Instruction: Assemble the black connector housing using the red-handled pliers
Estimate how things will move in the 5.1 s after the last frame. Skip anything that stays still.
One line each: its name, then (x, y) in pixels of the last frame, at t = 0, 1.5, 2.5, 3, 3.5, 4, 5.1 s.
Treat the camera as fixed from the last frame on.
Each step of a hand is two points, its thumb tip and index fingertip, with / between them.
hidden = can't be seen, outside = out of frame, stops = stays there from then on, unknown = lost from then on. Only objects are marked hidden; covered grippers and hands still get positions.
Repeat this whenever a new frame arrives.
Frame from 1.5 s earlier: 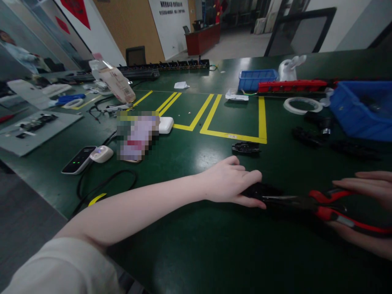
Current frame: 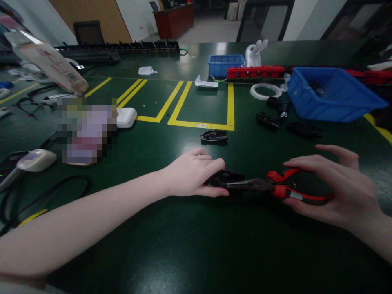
red-handled needle-nose pliers: (277, 185) (275, 186) (276, 167) (269, 167) (274, 172) (281, 170) (269, 178)
left hand: (229, 197)/(218, 176) (229, 197)/(218, 176) (225, 201)/(222, 180) (215, 184)/(230, 169) (211, 179)/(231, 165) (215, 204)/(236, 162) (230, 207)/(226, 166)
right hand: (283, 193)/(287, 167) (281, 192)/(284, 166) (285, 174)/(294, 152) (284, 174)/(286, 165) (286, 180)/(278, 154) (279, 184)/(280, 156) (271, 190)/(278, 161)

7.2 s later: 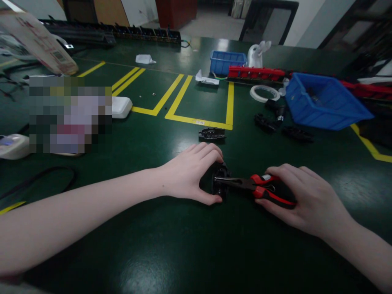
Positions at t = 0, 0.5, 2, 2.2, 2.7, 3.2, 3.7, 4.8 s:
red-handled needle-nose pliers: (257, 186) (261, 186) (260, 186) (260, 185) (263, 186) (263, 187) (264, 190) (265, 184)
left hand: (220, 202)/(222, 165) (224, 210)/(223, 164) (221, 205)/(235, 170) (221, 205)/(236, 170) (220, 203)/(236, 169) (221, 205)/(237, 170) (222, 207)/(231, 169) (225, 197)/(225, 172)
right hand: (259, 197)/(264, 175) (264, 199)/(268, 173) (263, 198)/(266, 174) (265, 197)/(269, 174) (266, 197)/(269, 174) (266, 198)/(271, 173) (268, 200)/(272, 175) (268, 196)/(270, 174)

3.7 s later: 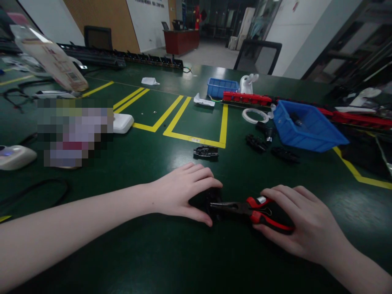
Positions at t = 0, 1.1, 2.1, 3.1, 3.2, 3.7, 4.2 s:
black connector housing: (212, 204) (211, 196) stops
left hand: (212, 227)/(222, 187) (216, 217)/(217, 190) (213, 217)/(212, 195) stops

